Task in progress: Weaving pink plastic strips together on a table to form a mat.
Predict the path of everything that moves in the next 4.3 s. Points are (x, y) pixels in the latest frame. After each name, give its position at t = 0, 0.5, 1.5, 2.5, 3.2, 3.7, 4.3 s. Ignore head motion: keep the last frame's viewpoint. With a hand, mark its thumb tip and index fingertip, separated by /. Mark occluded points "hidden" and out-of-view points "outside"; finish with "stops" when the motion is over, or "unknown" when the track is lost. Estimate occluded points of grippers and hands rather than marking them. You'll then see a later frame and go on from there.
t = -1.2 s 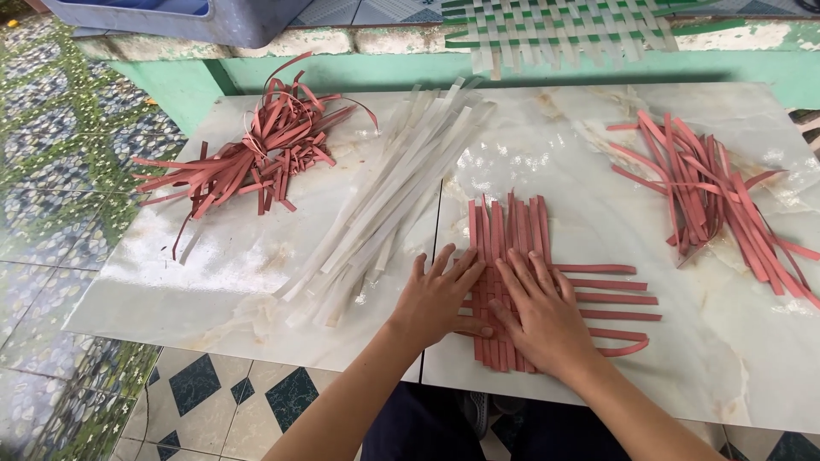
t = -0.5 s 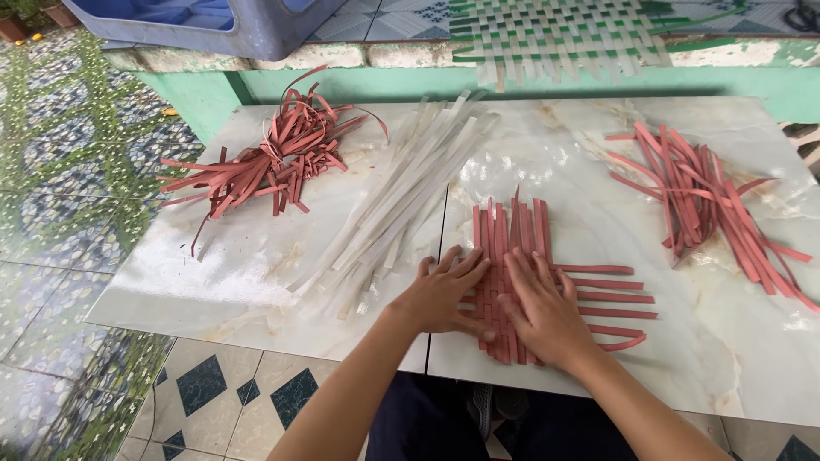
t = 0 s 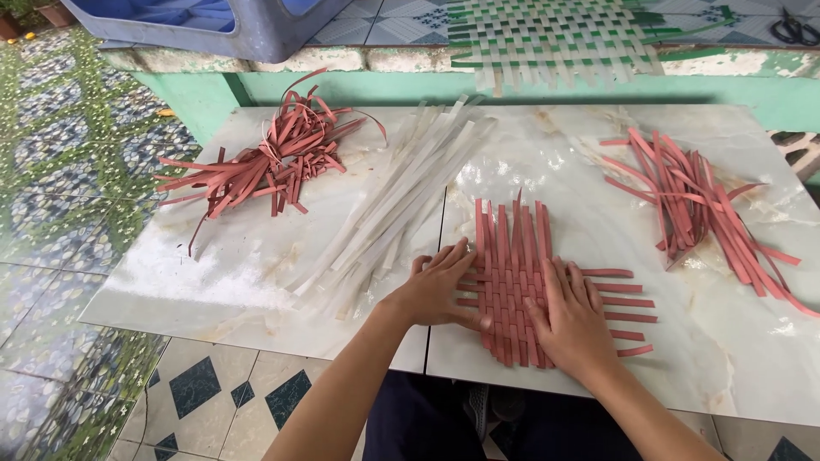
left hand: (495, 335)/(476, 252) (492, 333)/(476, 251) (493, 348)/(485, 242) (499, 361)/(494, 253) stops
right hand: (526, 299)/(544, 263) (524, 298)/(532, 268) (522, 299)/(531, 267) (495, 335)/(527, 272) (509, 343)/(526, 274) (505, 324)/(525, 276) (504, 337)/(525, 275)

